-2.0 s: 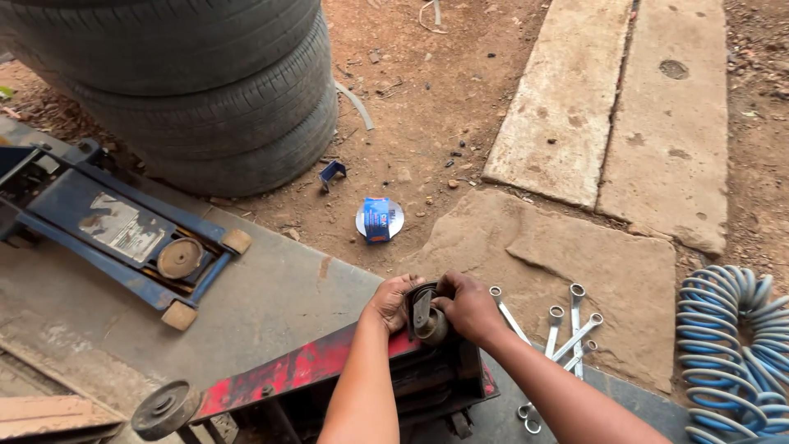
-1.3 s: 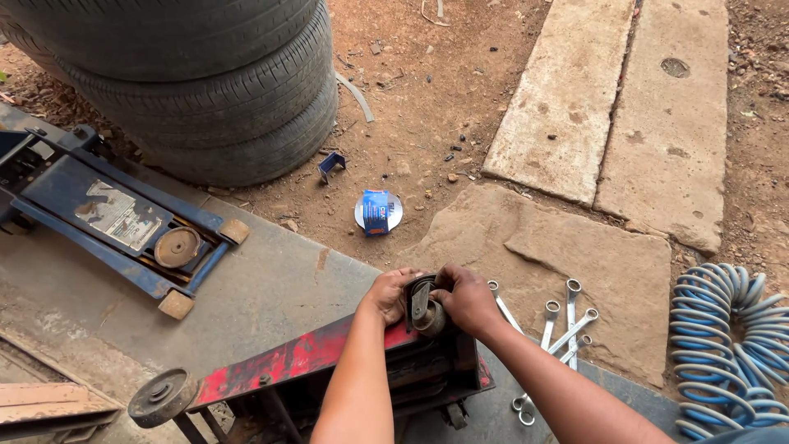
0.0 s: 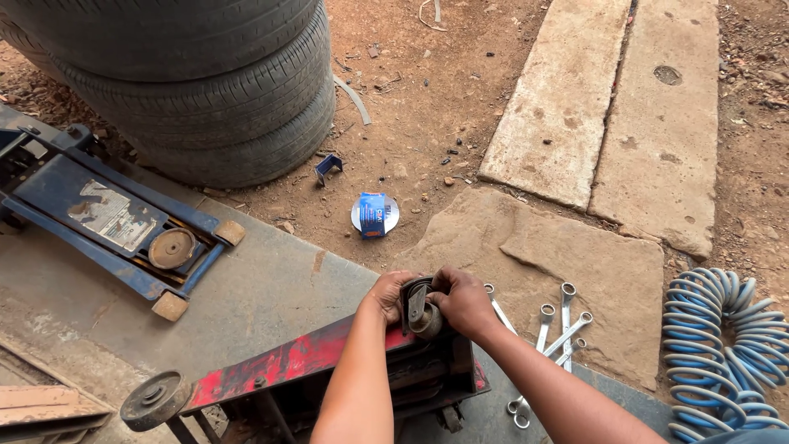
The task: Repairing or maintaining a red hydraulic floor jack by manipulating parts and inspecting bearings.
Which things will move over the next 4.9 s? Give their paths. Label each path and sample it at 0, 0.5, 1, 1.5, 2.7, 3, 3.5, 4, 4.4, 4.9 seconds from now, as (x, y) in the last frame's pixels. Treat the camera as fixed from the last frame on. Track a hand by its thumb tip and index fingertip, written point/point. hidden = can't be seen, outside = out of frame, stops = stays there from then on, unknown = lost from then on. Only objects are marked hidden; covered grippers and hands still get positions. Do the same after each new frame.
swivel caster wheel: (422, 311) (422, 311) (420, 311) (419, 309) (418, 305) (421, 320) (516, 420) (511, 428) (508, 433) outside
left hand: (421, 270)/(425, 276) (418, 275)/(424, 278) (418, 272)/(424, 276) (412, 272)/(417, 267) (432, 307)/(400, 295) (435, 327)/(408, 312) (496, 426)/(483, 412) outside outside/(473, 421) outside
right hand: (428, 296)/(437, 286) (429, 296)/(437, 286) (428, 296)/(436, 285) (427, 295)/(436, 285) (427, 301)/(436, 288) (434, 317)/(436, 298) (523, 432)/(527, 412) outside outside/(518, 427) outside/(503, 443)

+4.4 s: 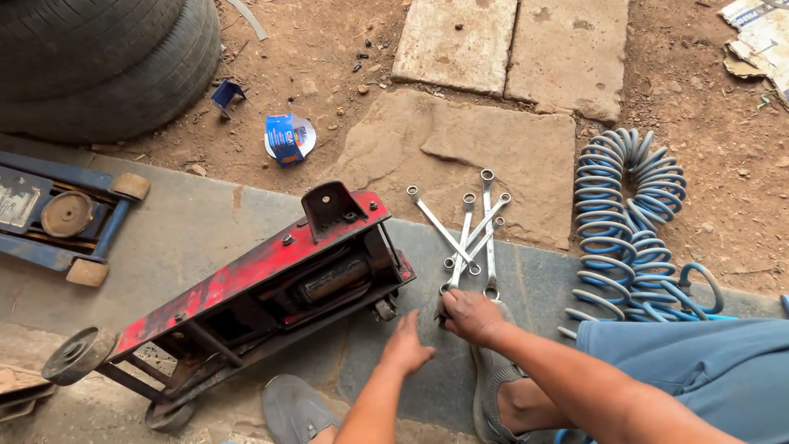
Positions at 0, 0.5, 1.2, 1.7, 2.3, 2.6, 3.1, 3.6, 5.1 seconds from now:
swivel caster wheel: (441, 313) (433, 333) (437, 348) (433, 350) (434, 354) (423, 360) hidden hidden (395, 385)
round metal bearing housing: hidden hidden hidden (438, 328) (440, 329) (446, 315) (449, 307) (475, 260) (504, 257)
left hand: (431, 350)/(413, 312) (439, 346)/(427, 331) (441, 349)/(429, 341) (440, 340)/(420, 337) (441, 343)/(421, 342) (433, 349)/(413, 345) (437, 324)/(432, 307) (458, 243)/(475, 241) (479, 250)/(496, 248)
right hand: (448, 322)/(449, 306) (438, 339)/(439, 323) (445, 341)/(434, 331) (443, 326)/(433, 322) (445, 331)/(436, 325) (449, 312)/(443, 305) (452, 299)/(442, 297) (479, 276)/(477, 235) (541, 230)/(534, 214)

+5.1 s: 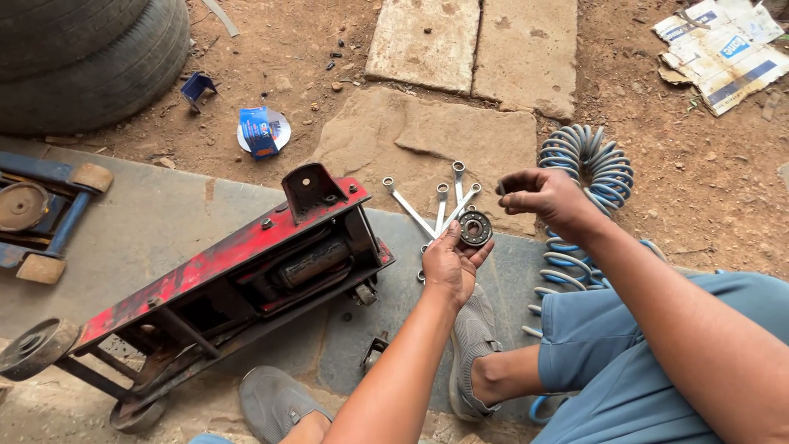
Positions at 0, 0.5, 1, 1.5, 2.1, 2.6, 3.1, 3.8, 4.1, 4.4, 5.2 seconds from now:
round metal bearing housing: (473, 228) (476, 231) (469, 223) (471, 222) (473, 221) (474, 222) (454, 233) (459, 213) (469, 219) (470, 216) (474, 223)
thin metal bearing washer: (502, 190) (499, 202) (483, 223) hidden hidden (500, 214) (495, 196) (494, 214) hidden hidden hidden
left hand: (451, 223)/(466, 220) (452, 225)/(469, 223) (448, 220)/(463, 217) (448, 217)/(467, 216) (452, 216)/(471, 217) (451, 215)/(471, 215) (470, 243)/(453, 235) (437, 211)/(457, 207) (443, 212)/(467, 213) (447, 211)/(466, 212) (461, 228)/(474, 215)
right hand: (506, 198)/(499, 187) (505, 215)/(493, 192) (475, 241)/(473, 221) (478, 240)/(474, 228) (480, 247)/(479, 229) (493, 221)/(488, 214) (499, 207)/(498, 202) (488, 223)/(488, 214) (480, 235)/(482, 223) (476, 237)/(475, 221) (477, 245)/(465, 198)

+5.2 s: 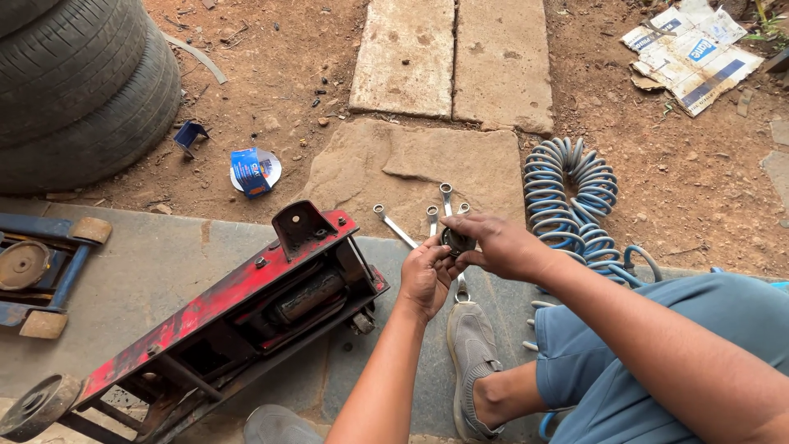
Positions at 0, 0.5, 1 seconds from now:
round metal bearing housing: (456, 241) (459, 246) (488, 281)
left hand: (444, 246)/(456, 233) (445, 256)/(442, 242) (415, 270)/(416, 264)
right hand: (460, 262)/(444, 218) (454, 263)/(453, 220) (481, 287)/(497, 273)

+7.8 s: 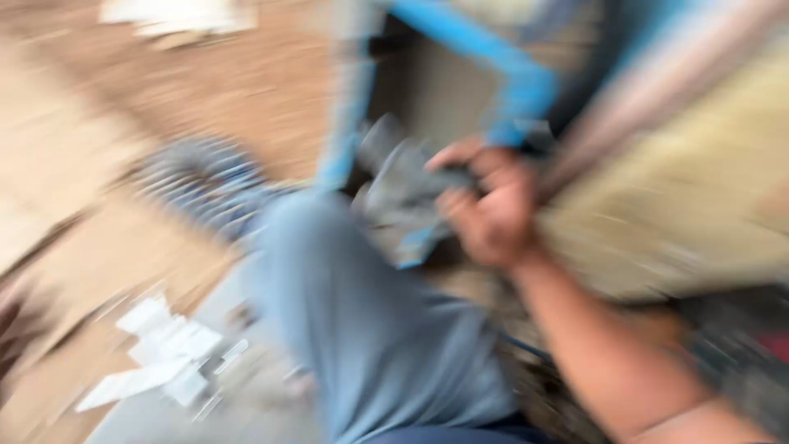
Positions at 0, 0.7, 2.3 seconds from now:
dark grey rag: (407, 185) outside hidden
left hand: (27, 281)/(39, 285) outside outside
right hand: (450, 194)/(440, 168) outside unknown

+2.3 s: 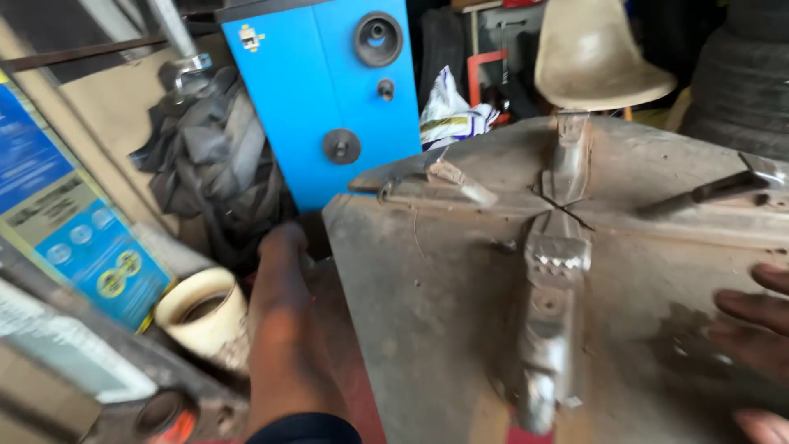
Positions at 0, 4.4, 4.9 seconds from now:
right hand: (693, 377)/(688, 312) outside outside

